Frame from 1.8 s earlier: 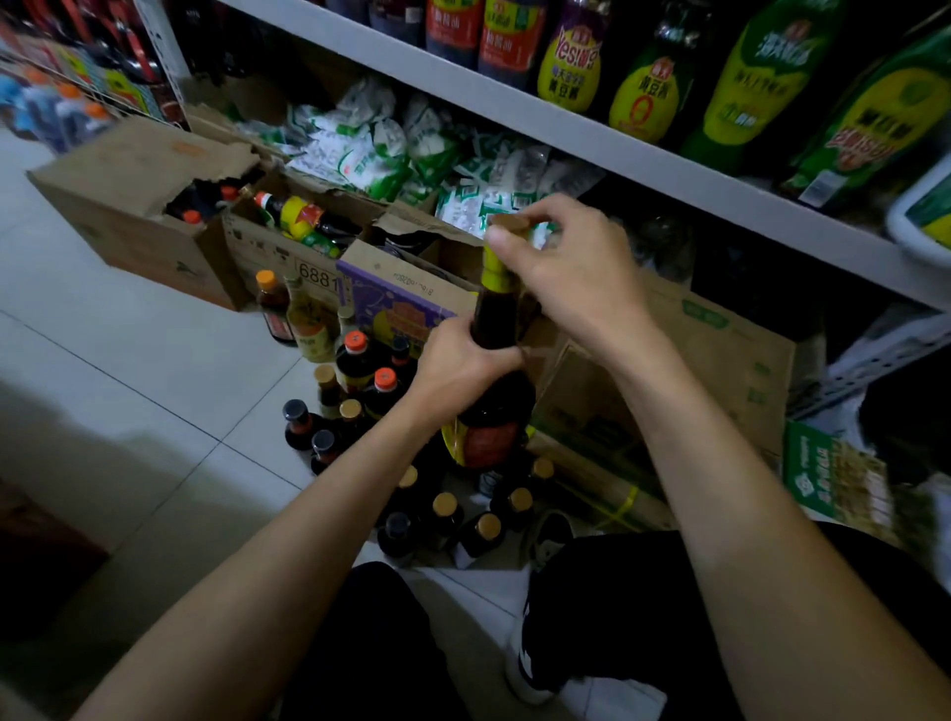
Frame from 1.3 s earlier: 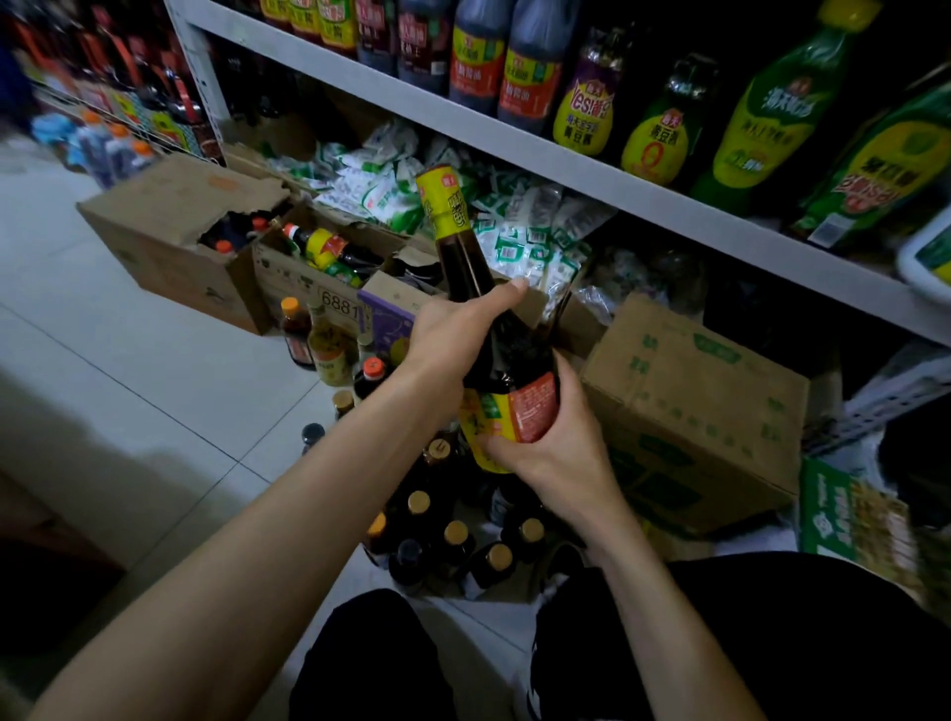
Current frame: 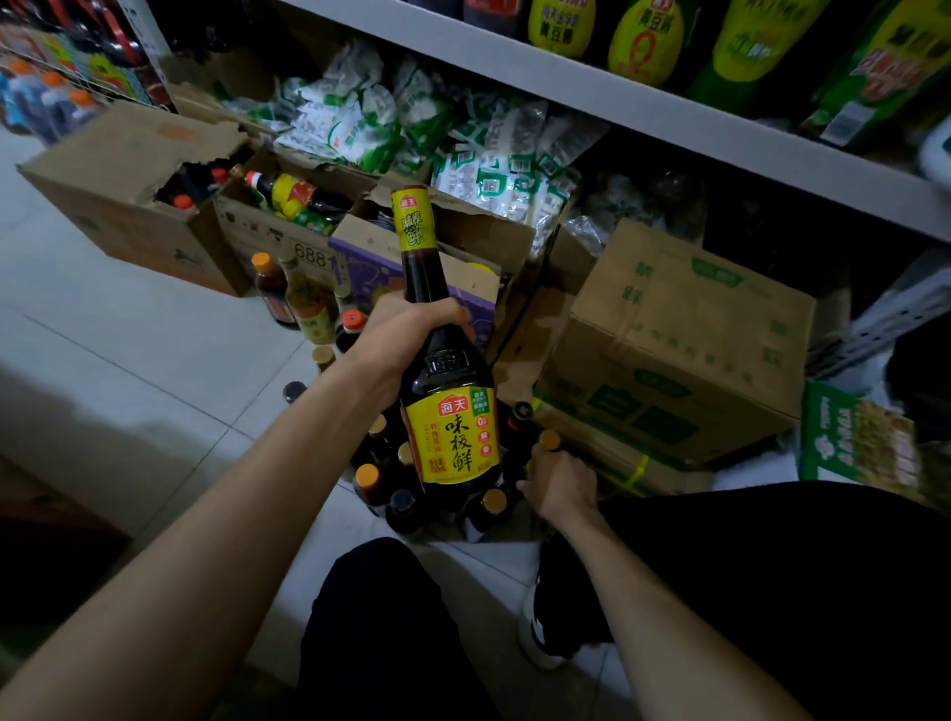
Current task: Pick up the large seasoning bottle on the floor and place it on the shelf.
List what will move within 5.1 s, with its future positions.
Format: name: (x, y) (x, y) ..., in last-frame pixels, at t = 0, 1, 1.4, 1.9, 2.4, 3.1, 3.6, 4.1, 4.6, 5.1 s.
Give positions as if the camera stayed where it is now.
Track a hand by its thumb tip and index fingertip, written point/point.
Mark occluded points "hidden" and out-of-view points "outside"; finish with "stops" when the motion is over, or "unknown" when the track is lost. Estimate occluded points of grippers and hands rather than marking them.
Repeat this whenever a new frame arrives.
large dark soy sauce bottle with yellow label and yellow neck: (443, 372) (498, 338) (545, 80) hidden hidden hidden hidden hidden hidden hidden
square dark sauce bottle with green and white label: hidden (751, 332) (862, 67) hidden hidden hidden hidden hidden hidden hidden
left hand: (466, 323)/(462, 325) (552, 287)/(536, 294) outside/(613, 1) unknown
right hand: (516, 477)/(534, 457) (838, 90)/(818, 124) outside unknown

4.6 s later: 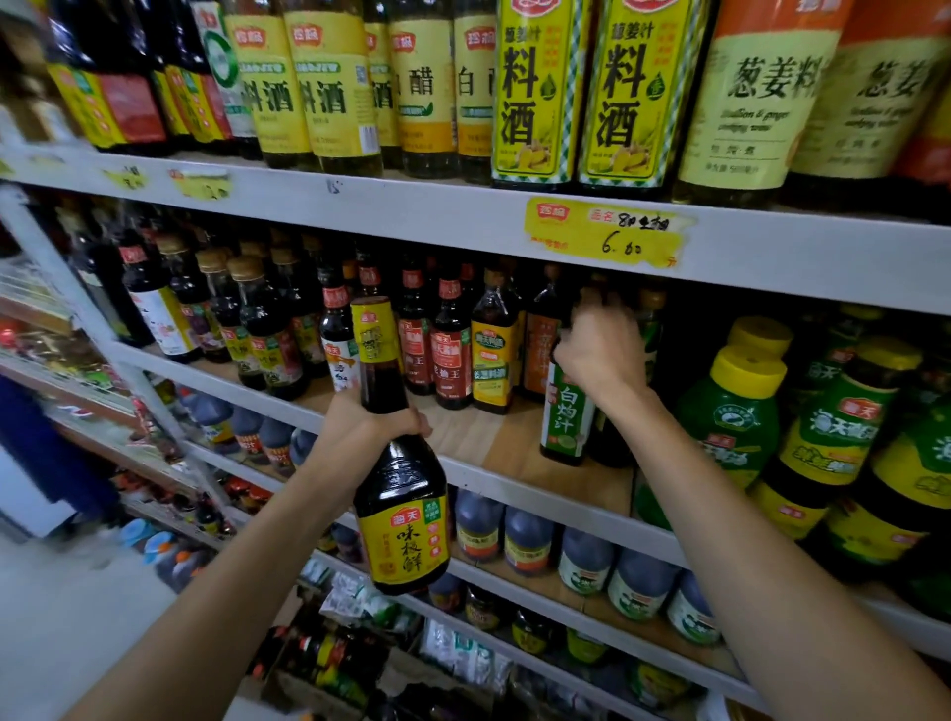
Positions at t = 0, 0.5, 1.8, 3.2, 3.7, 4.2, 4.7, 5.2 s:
large dark soy sauce bottle with yellow label and yellow neck: (397, 473) (309, 448) outside (122, 44) (65, 56) hidden hidden hidden
square dark sauce bottle with green and white label: (568, 401) (570, 386) (570, 386) (570, 386) (570, 386) (570, 386) (578, 386) (553, 386)
left hand: (427, 431)/(410, 422) (315, 399)/(318, 402) outside outside outside (333, 371)/(358, 371) (386, 473)/(430, 459) (407, 461)/(438, 444)
right hand: (570, 336)/(586, 303) (316, 442)/(322, 418) outside (107, 97)/(173, 45) (111, 111)/(130, 86) (437, 416)/(452, 405) (543, 423)/(594, 430) (500, 480)/(537, 482)

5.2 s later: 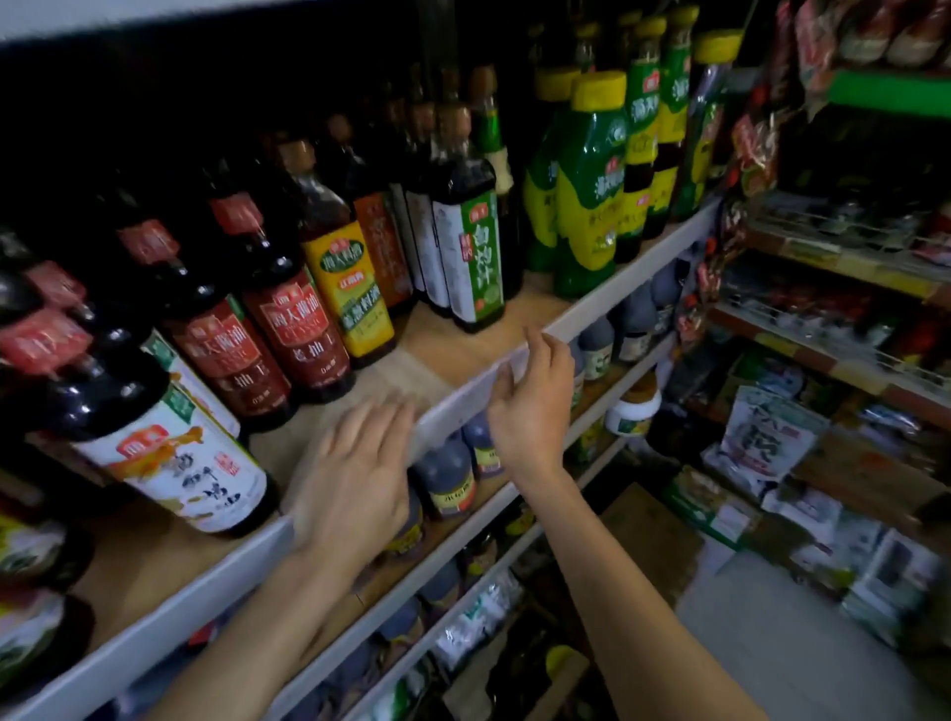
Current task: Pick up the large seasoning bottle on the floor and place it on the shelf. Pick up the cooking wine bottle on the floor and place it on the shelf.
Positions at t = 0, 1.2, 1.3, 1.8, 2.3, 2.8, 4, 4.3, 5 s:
left hand: (392, 465)/(403, 411) outside outside outside outside outside outside unknown
right hand: (503, 360)/(530, 325) outside outside outside outside outside outside outside unknown

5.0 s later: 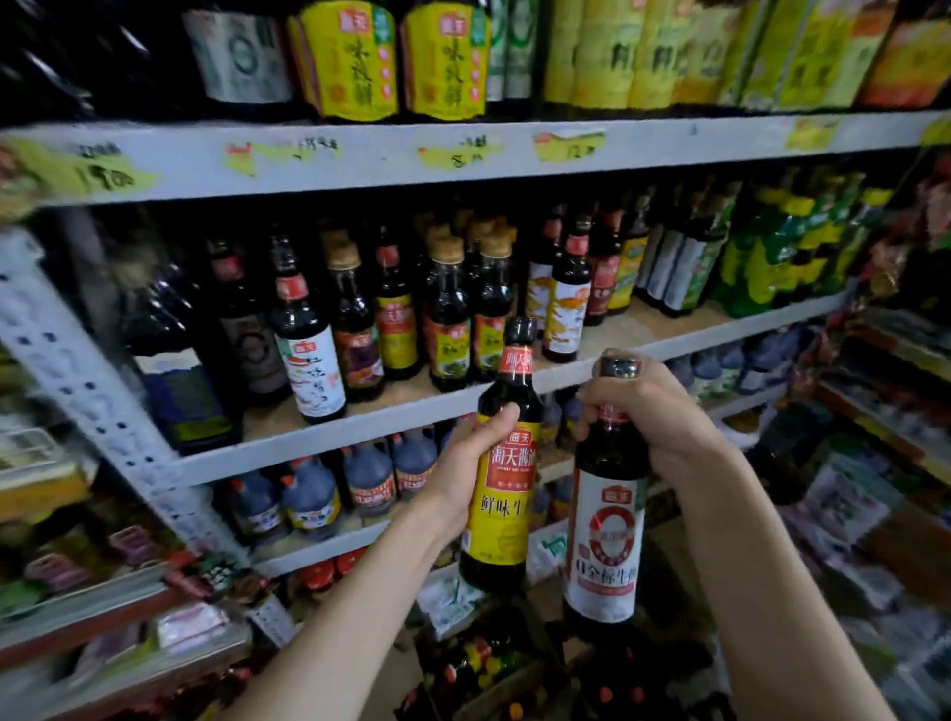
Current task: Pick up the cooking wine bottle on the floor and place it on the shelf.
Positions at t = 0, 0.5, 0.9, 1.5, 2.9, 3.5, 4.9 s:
black-capped soy sauce bottle with red and yellow label: (504, 476) (422, 473) (340, 478) (176, 490) (167, 486) (278, 410) (458, 362)
soy sauce bottle with white label and red ring: (606, 513) (540, 460) (478, 417) (273, 384) (247, 360) (246, 351) (246, 351)
left hand: (523, 417)/(530, 435) (430, 405)/(438, 420) (331, 410)/(353, 429) (151, 426)/(172, 431) (124, 428)/(162, 422) (266, 359)/(284, 354) (339, 318)/(353, 313)
right hand: (575, 399)/(591, 400) (488, 372)/(507, 367) (422, 341)/(435, 324) (191, 317)/(212, 292) (192, 271)/(183, 254) (264, 301)/(272, 280) (438, 286)/(466, 288)

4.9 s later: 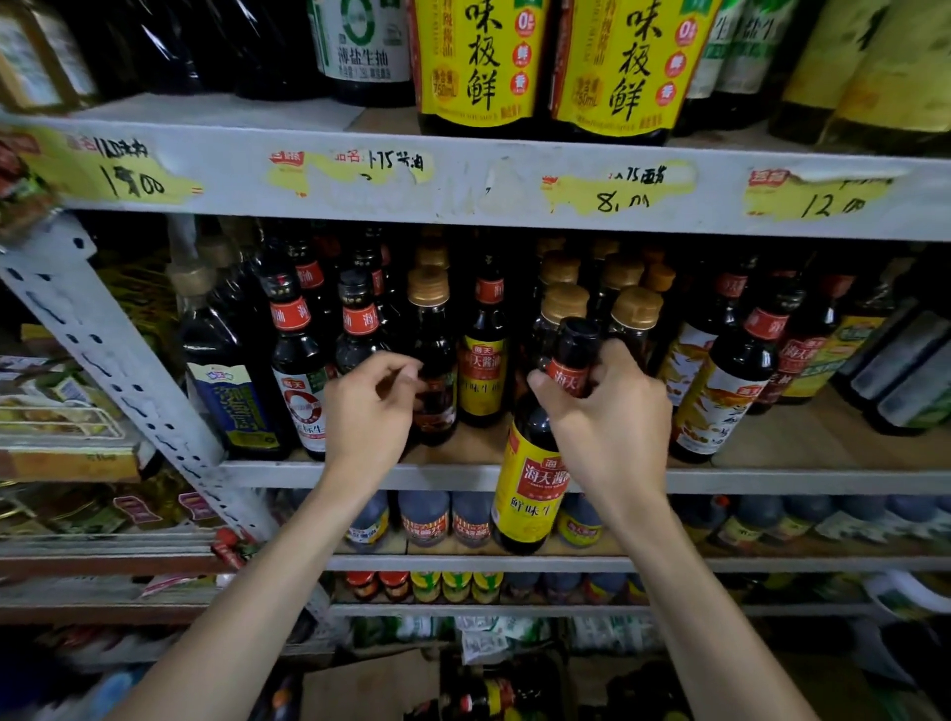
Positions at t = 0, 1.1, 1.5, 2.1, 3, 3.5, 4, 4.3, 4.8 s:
black-capped soy sauce bottle with red and yellow label: (541, 453) (483, 380) (479, 389) (481, 387) (488, 404) stops
left hand: (404, 366)/(422, 364) (415, 338)/(411, 300) (436, 309)/(448, 242) (435, 312)/(444, 250) (509, 547)/(498, 560) outside outside outside outside
right hand: (533, 364)/(573, 374) (465, 321)/(512, 282) (472, 328)/(505, 267) (473, 329)/(501, 269) (579, 581)/(575, 575) outside outside outside outside

